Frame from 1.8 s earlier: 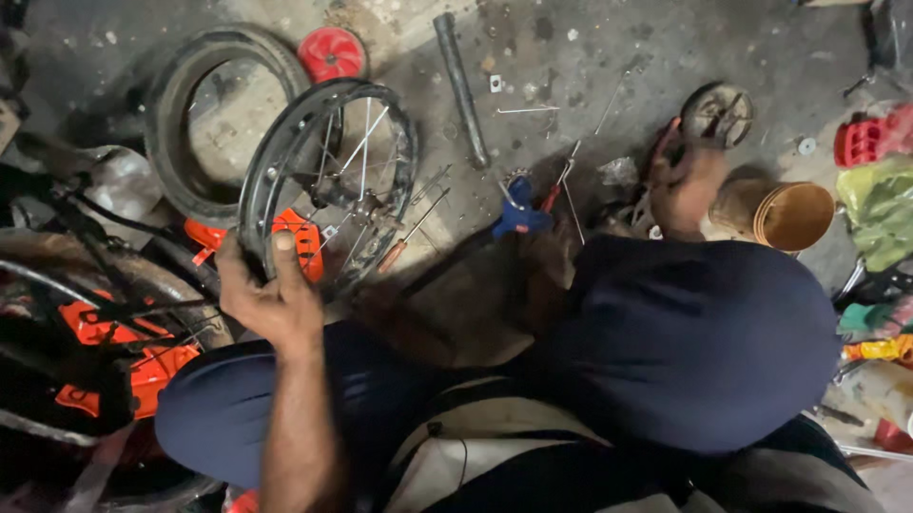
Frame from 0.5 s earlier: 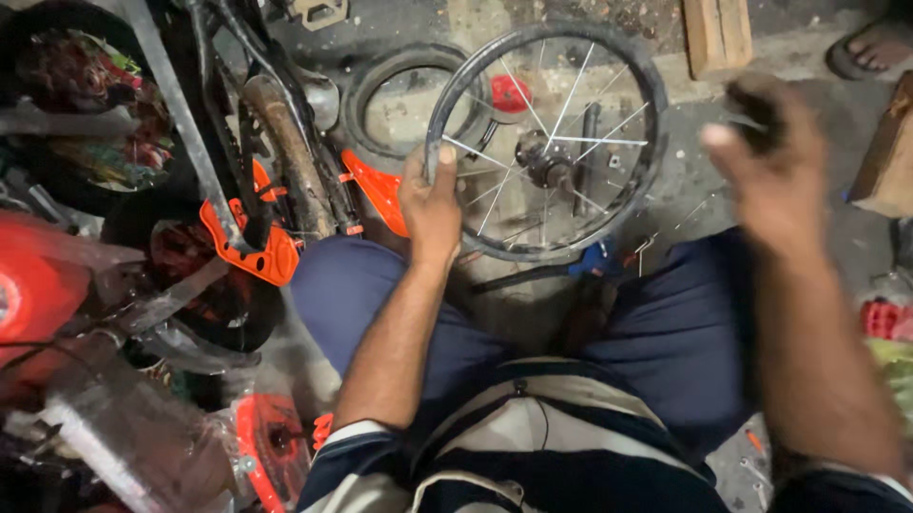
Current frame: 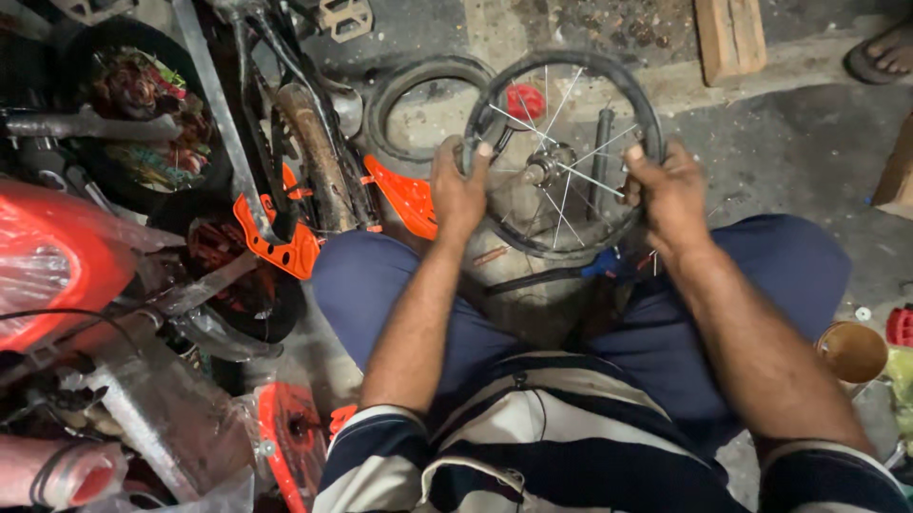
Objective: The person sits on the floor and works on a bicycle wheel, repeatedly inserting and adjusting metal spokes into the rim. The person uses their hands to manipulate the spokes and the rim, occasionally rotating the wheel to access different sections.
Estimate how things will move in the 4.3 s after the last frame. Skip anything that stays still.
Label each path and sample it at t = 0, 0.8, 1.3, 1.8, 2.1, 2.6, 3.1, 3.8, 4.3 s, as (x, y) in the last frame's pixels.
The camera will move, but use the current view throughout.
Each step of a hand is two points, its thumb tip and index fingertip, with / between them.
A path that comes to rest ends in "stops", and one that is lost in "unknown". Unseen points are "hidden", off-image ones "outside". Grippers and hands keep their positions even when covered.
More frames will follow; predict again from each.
small black spoked bicycle wheel rim: (562, 154) (544, 188) stops
left hand: (484, 150)/(457, 138) (544, 178)/(555, 171) (546, 179)/(557, 165) (546, 173)/(563, 167) (551, 174)/(568, 171) (554, 190)/(564, 167) (547, 181)/(560, 165) (545, 182)/(567, 179) (546, 184)/(567, 178)
right hand: (629, 154)/(637, 160) (543, 226)/(563, 185) (546, 233)/(565, 183) (550, 233)/(571, 183) (551, 239)/(577, 191) (553, 241)/(578, 192) (555, 240)/(579, 193) (553, 247)/(578, 195) (553, 248)/(576, 197)

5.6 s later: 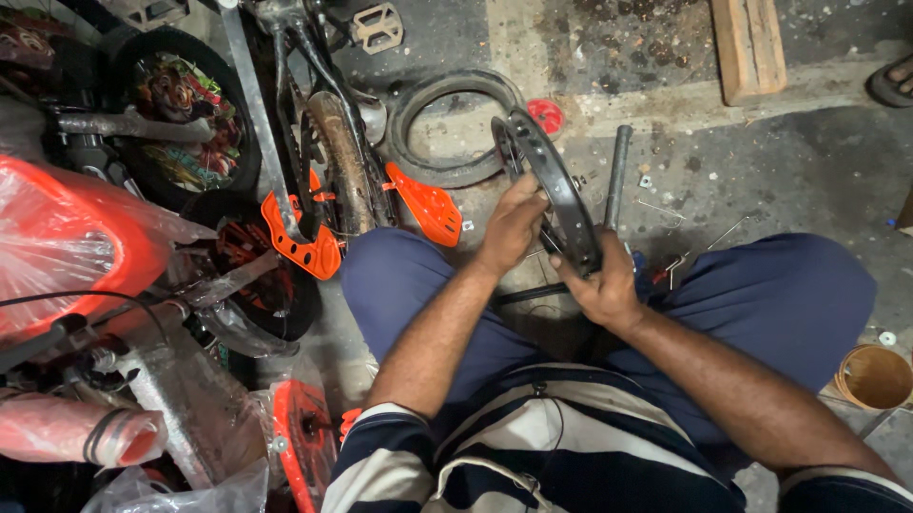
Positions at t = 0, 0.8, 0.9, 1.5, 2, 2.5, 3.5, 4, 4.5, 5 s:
small black spoked bicycle wheel rim: (548, 192) (556, 188) (557, 189) (557, 201) (566, 222) (570, 245) (536, 244) (492, 247) (549, 211) (502, 230)
left hand: (545, 201)/(561, 175) (563, 216)/(564, 196) (569, 213)/(575, 195) (574, 249)/(558, 207) (556, 273)/(549, 236) (545, 288)/(542, 261) (527, 284)/(507, 267) (487, 252)/(467, 239) (536, 253)/(508, 248) (481, 260)/(461, 257)
right hand: (557, 259)/(582, 237) (560, 248)/(586, 232) (559, 247)/(587, 231) (539, 274)/(566, 211) (580, 234)/(578, 222) (576, 253)/(573, 246) (585, 287)/(600, 254) (759, 311)/(771, 304) (752, 339)/(753, 344) (757, 204)/(770, 200)

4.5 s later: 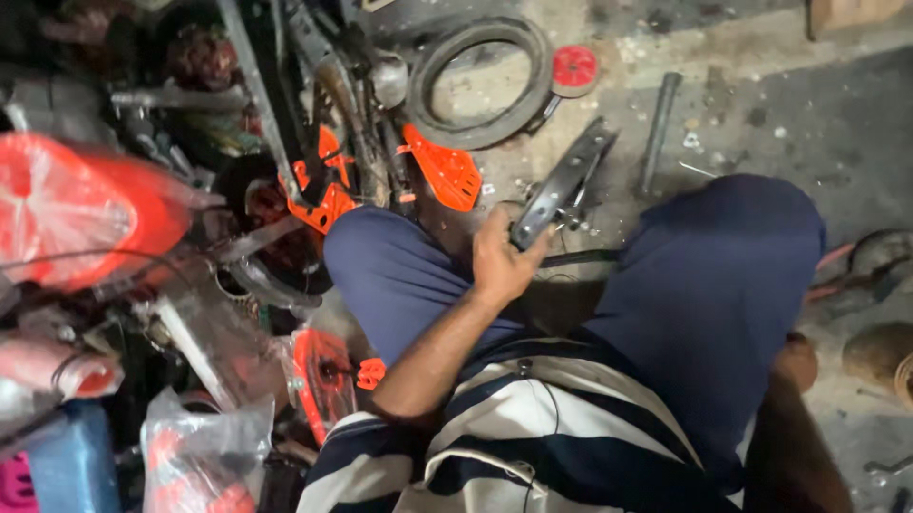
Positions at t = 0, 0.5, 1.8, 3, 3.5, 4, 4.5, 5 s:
small black spoked bicycle wheel rim: (565, 185) (514, 207) (460, 216) (462, 213) (471, 217) (460, 222) (485, 214) (520, 210)
left hand: (550, 229)/(522, 225) (492, 239)/(473, 235) (462, 255)/(441, 253) (486, 272)/(452, 262) (500, 279)/(459, 269) (488, 289)/(446, 284) (510, 279)/(466, 277) (532, 275)/(487, 265)
right hand: (790, 313)/(791, 318) (799, 178)/(816, 173) (487, 228)/(477, 221) (483, 243)/(485, 220) (495, 226)/(494, 220) (497, 236)/(485, 223) (526, 215)/(510, 202) (545, 239)/(534, 202)

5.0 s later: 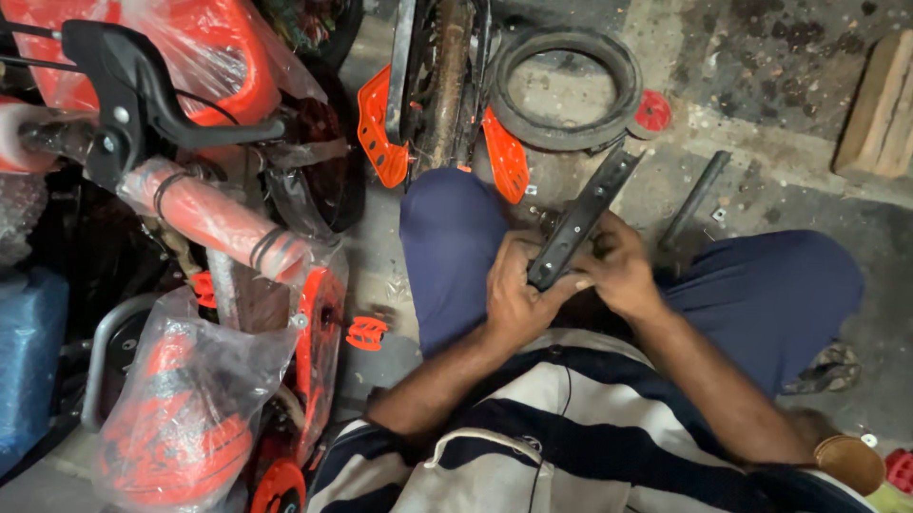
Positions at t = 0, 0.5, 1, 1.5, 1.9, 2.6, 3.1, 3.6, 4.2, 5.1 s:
left hand: (588, 277)/(546, 253) (585, 274)/(543, 251) (584, 279)/(540, 256) (581, 290)/(538, 269) (582, 300)/(536, 273) stops
right hand: (578, 257)/(582, 218) (568, 253)/(570, 220) (574, 257)/(575, 224) (570, 261)/(572, 227) (572, 252)/(577, 228) (600, 263)/(593, 242) (596, 261)/(592, 240) (597, 257)/(592, 238) (599, 256)/(598, 246) (578, 267)/(594, 255)

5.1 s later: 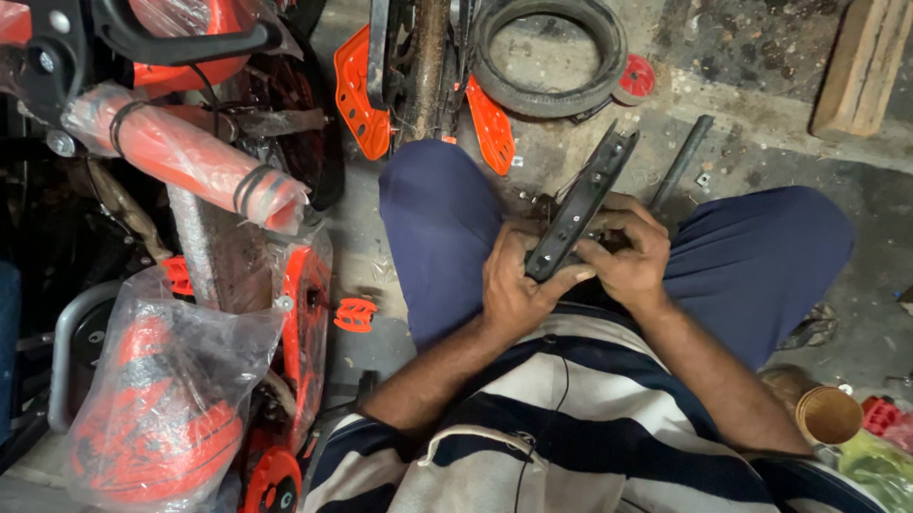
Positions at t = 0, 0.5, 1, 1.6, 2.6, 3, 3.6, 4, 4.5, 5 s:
small black spoked bicycle wheel rim: (581, 204) (660, 184) (891, 160) (881, 169) (835, 219) (834, 208) (832, 215) stops
left hand: (590, 272)/(545, 246) (647, 276)/(602, 234) (797, 277)/(790, 215) (825, 304)/(808, 235) (786, 265)/(833, 272) (805, 251)/(848, 239) (804, 259)/(836, 266) (801, 264)/(847, 268) (804, 263)/(829, 278) (790, 268)/(829, 269)
right hand: (579, 242)/(595, 228) (708, 160)/(675, 159) outside outside (900, 186)/(891, 161) (896, 175)/(893, 150) (904, 184)/(894, 159) (899, 185)/(889, 165) (901, 191)/(894, 164) (894, 188)/(897, 165)

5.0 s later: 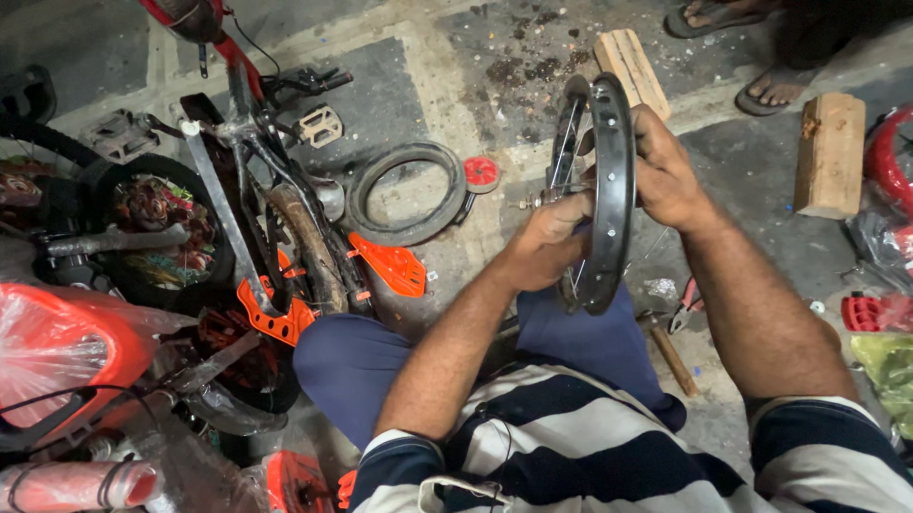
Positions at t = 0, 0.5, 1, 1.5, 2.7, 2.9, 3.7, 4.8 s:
small black spoked bicycle wheel rim: (593, 194) (588, 197) (587, 202) (580, 196) (568, 199) (567, 200) (569, 195) (571, 193)
left hand: (594, 241)/(610, 230) (583, 213)/(595, 189) (578, 218)/(592, 210) (568, 212)/(582, 207) (552, 227)/(571, 188) (548, 207)/(571, 187) (553, 214)/(571, 177) (554, 195)/(563, 190)
right hand: (612, 156)/(608, 139) (602, 174)/(605, 156) (601, 179)/(601, 159) (595, 178)/(596, 152) (582, 183)/(591, 159) (583, 181)/(591, 154) (583, 180)/(591, 158) (587, 196)/(593, 165)

